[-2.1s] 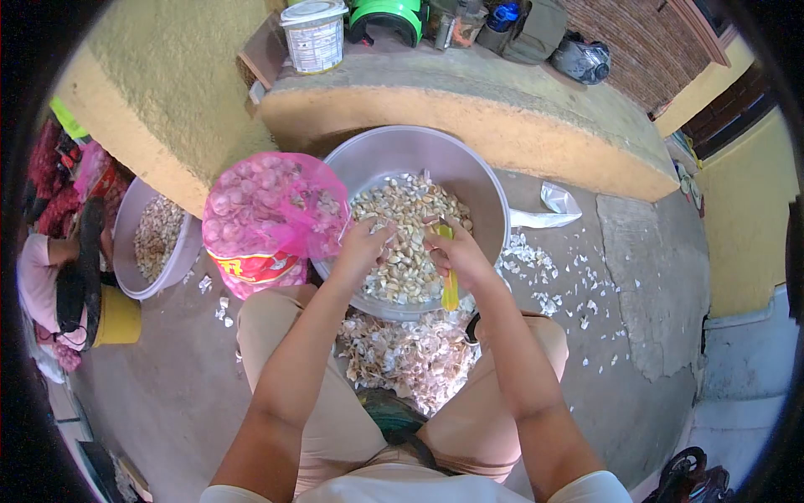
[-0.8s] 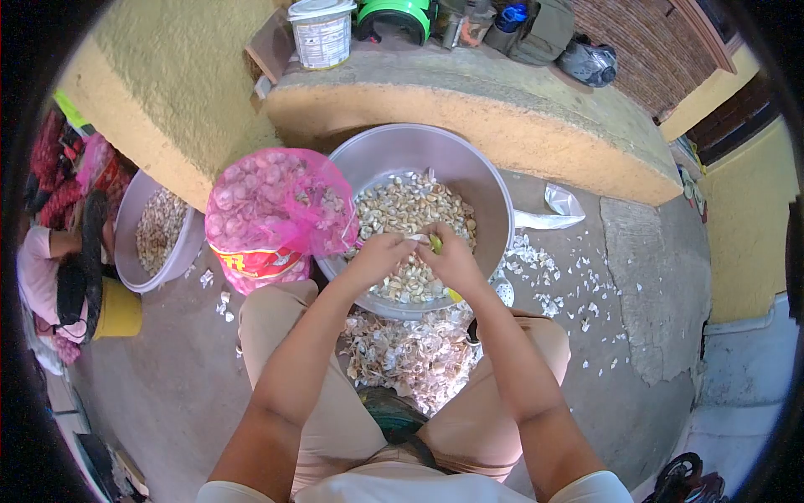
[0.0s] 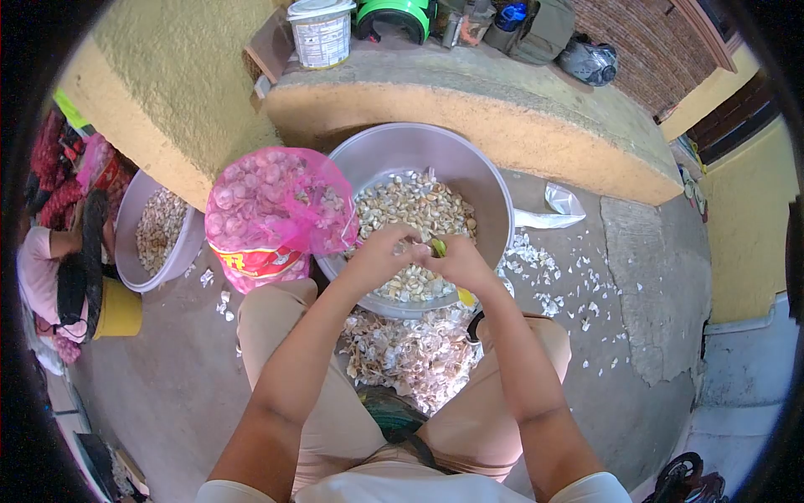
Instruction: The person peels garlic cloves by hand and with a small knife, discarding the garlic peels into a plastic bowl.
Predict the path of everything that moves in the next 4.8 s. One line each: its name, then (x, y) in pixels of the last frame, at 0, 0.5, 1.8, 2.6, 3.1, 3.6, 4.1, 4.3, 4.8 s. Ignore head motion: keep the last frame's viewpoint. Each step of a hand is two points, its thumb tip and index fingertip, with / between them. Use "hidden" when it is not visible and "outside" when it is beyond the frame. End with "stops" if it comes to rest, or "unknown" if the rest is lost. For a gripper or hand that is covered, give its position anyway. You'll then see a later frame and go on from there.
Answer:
partial garlic bulb: (412, 249) (413, 248) (440, 233) (439, 232) (439, 231) (425, 246) (412, 247) stops
left hand: (420, 249)/(415, 244) (412, 238)/(408, 245) (391, 240)/(386, 242) (412, 350)/(402, 343) (403, 356)/(419, 342) (423, 254)/(408, 242) (419, 256)/(409, 254) (419, 255)/(411, 259) (414, 254)/(402, 254)
right hand: (420, 261)/(432, 258) (415, 255)/(428, 259) (448, 227)/(427, 223) unknown

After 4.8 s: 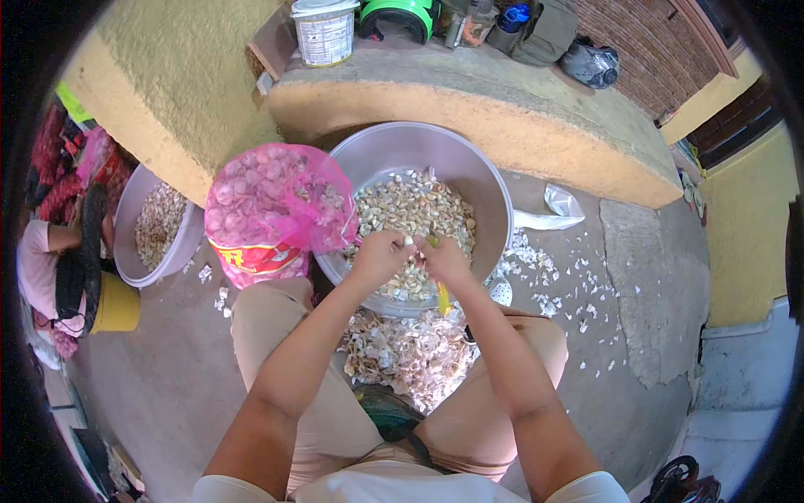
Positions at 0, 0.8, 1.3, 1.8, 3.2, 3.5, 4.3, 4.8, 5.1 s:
small yellow-green knife: (438, 270) (433, 266) (430, 271) (440, 271) (416, 266) (419, 261) (423, 266) (428, 260) (429, 257)
left hand: (413, 252)/(401, 252) (407, 232)/(413, 231) (410, 229)/(419, 242) (412, 234)/(420, 253) (396, 217)/(405, 244) (397, 216)/(408, 241) (403, 221)/(412, 236) (411, 219)/(420, 235) (407, 215)/(418, 234)
right hand: (417, 237)/(419, 253) (408, 241)/(414, 233) (416, 232)/(414, 236) (420, 242)/(423, 246) (400, 236)/(408, 232) (403, 235)/(410, 234) (411, 233)/(417, 230) (415, 229)/(415, 230) (415, 227)/(414, 224)

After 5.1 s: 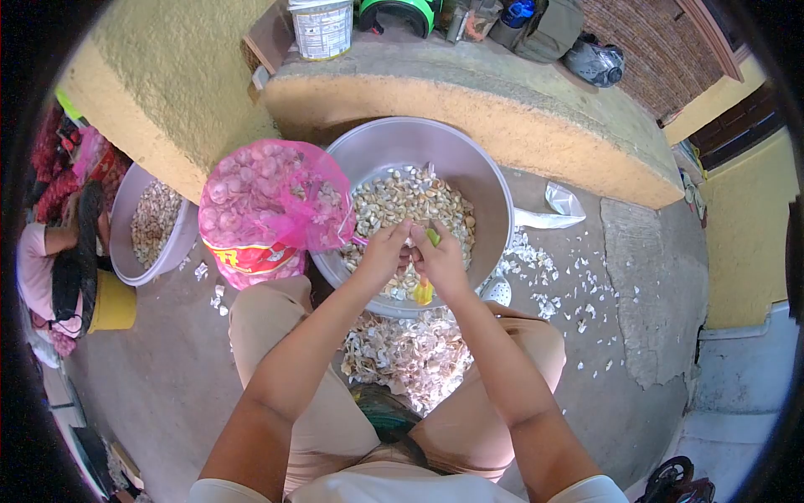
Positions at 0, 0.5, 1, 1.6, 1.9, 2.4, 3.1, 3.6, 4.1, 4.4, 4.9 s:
small yellow-green knife: (428, 262) (426, 256) (431, 250) (439, 249) (445, 256) (460, 256) (437, 238) (423, 246) stops
left hand: (406, 218)/(417, 238) (398, 215)/(403, 236) (400, 227)/(410, 236) (404, 223)/(417, 242) (409, 231)/(415, 249) (400, 248)/(390, 238) (304, 189)/(296, 188) (280, 176)/(273, 177) (283, 170)/(271, 172) (289, 171)/(275, 174) (318, 173)/(311, 165)
right hand: (414, 230)/(414, 227) (405, 238)/(407, 213) (409, 243)/(412, 231) (430, 211)/(419, 220) (434, 214)/(425, 226) (442, 235)/(450, 218) (429, 234)/(434, 243) (416, 246)/(421, 246) stops

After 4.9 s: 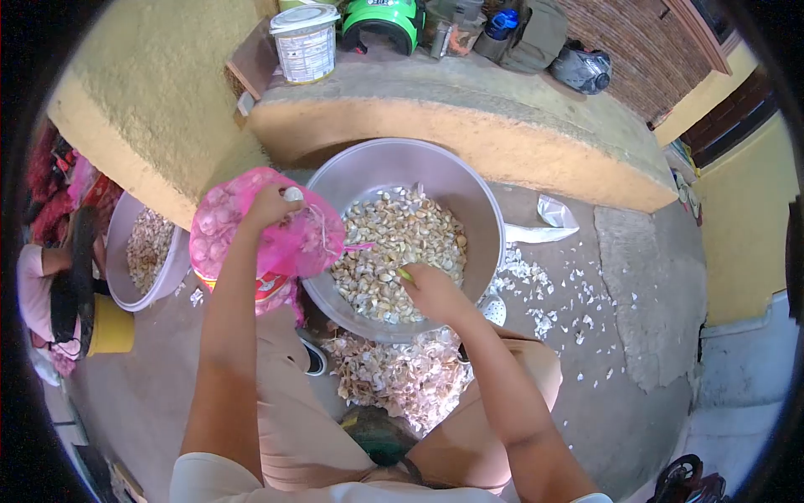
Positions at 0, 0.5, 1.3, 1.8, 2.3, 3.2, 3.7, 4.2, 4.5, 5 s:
small yellow-green knife: (408, 277) (414, 276) (424, 271) (417, 280) (407, 289) (401, 300) (400, 313) (398, 345) (408, 381) (442, 377)
whole white garlic bulb: (291, 195) (376, 245) (387, 257) (394, 261) (393, 261) (380, 278) (376, 282) (374, 314) (377, 348) (374, 341)
left hand: (303, 204)/(296, 196) (365, 234)/(373, 237) (394, 227)/(402, 253) (391, 231)/(405, 252) (388, 230)/(405, 252) (390, 253)/(399, 263) (380, 252)/(389, 259) (388, 298)/(381, 293) (375, 311)/(388, 321) (368, 314)/(381, 322)
right hand: (403, 280)/(408, 278) (385, 265)/(389, 268) (401, 274)/(411, 282) (393, 273)/(408, 282) (391, 280)/(406, 290) (382, 296)/(397, 298) (385, 315)/(389, 307) (373, 349)/(393, 353) (387, 360)/(389, 375) (428, 340)/(422, 355)

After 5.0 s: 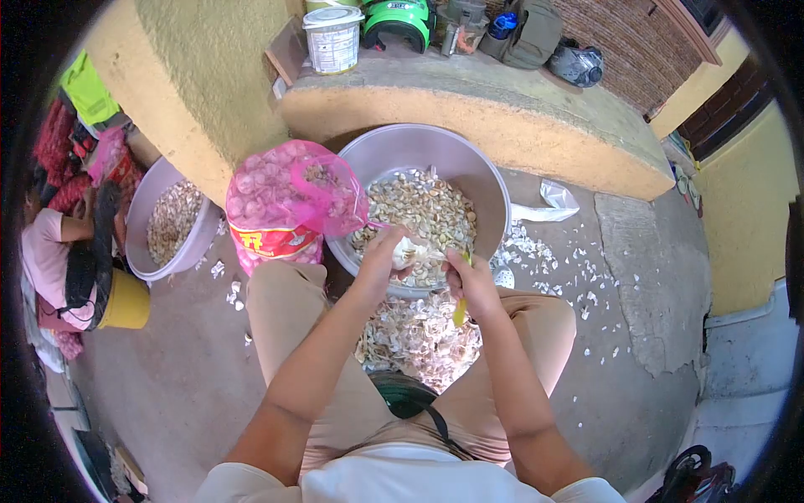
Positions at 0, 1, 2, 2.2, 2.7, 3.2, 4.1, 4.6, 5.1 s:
small yellow-green knife: (462, 287) (444, 292) (455, 267) (442, 282) (446, 281) (448, 280) (450, 286) (445, 284) (420, 297)
whole white garlic bulb: (404, 254) (415, 271) (397, 246) (395, 244) (410, 249) (411, 247) (416, 251) (414, 252) (398, 238)
left hand: (401, 228)/(410, 239) (420, 246)/(426, 258) (387, 227)/(400, 229) (384, 225)/(397, 227) (403, 229)/(412, 232) (404, 228)/(415, 230) (410, 232)/(418, 233) (408, 232)/(419, 236) (387, 218)/(400, 223)
right hand: (450, 252)/(445, 267) (428, 265)/(427, 284) (452, 276)/(456, 263) (443, 290)/(441, 283) (428, 266)/(430, 273) (426, 258)/(433, 271) (424, 257)/(433, 288) (423, 255)/(425, 280) (409, 304)/(419, 294)

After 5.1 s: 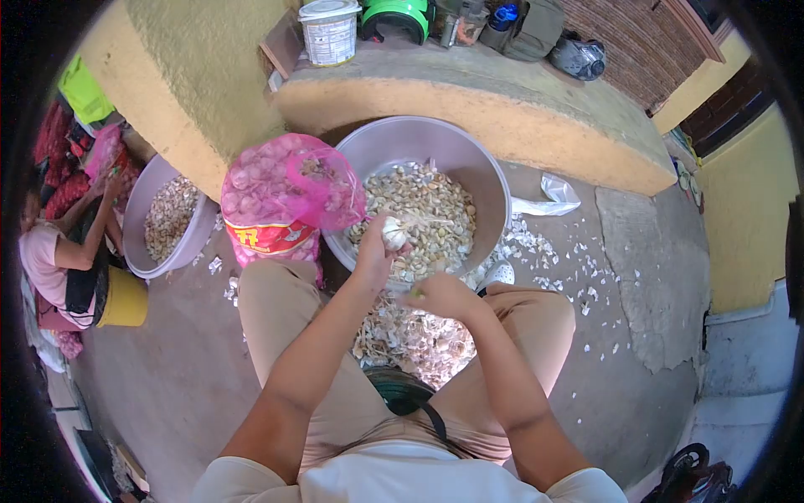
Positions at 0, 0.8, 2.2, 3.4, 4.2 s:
small yellow-green knife: (417, 294) (437, 285) (433, 290) (437, 254) (437, 260)
whole white garlic bulb: (394, 234) (411, 238) stops
left hand: (383, 213)/(397, 219) (401, 227)/(401, 218) (410, 236)/(404, 221) (400, 218)/(414, 230) (402, 220)/(417, 238)
right hand: (405, 301)/(417, 291) (420, 252)/(425, 273) (420, 250)/(423, 276) (420, 258)/(430, 262) (416, 253)/(418, 265)

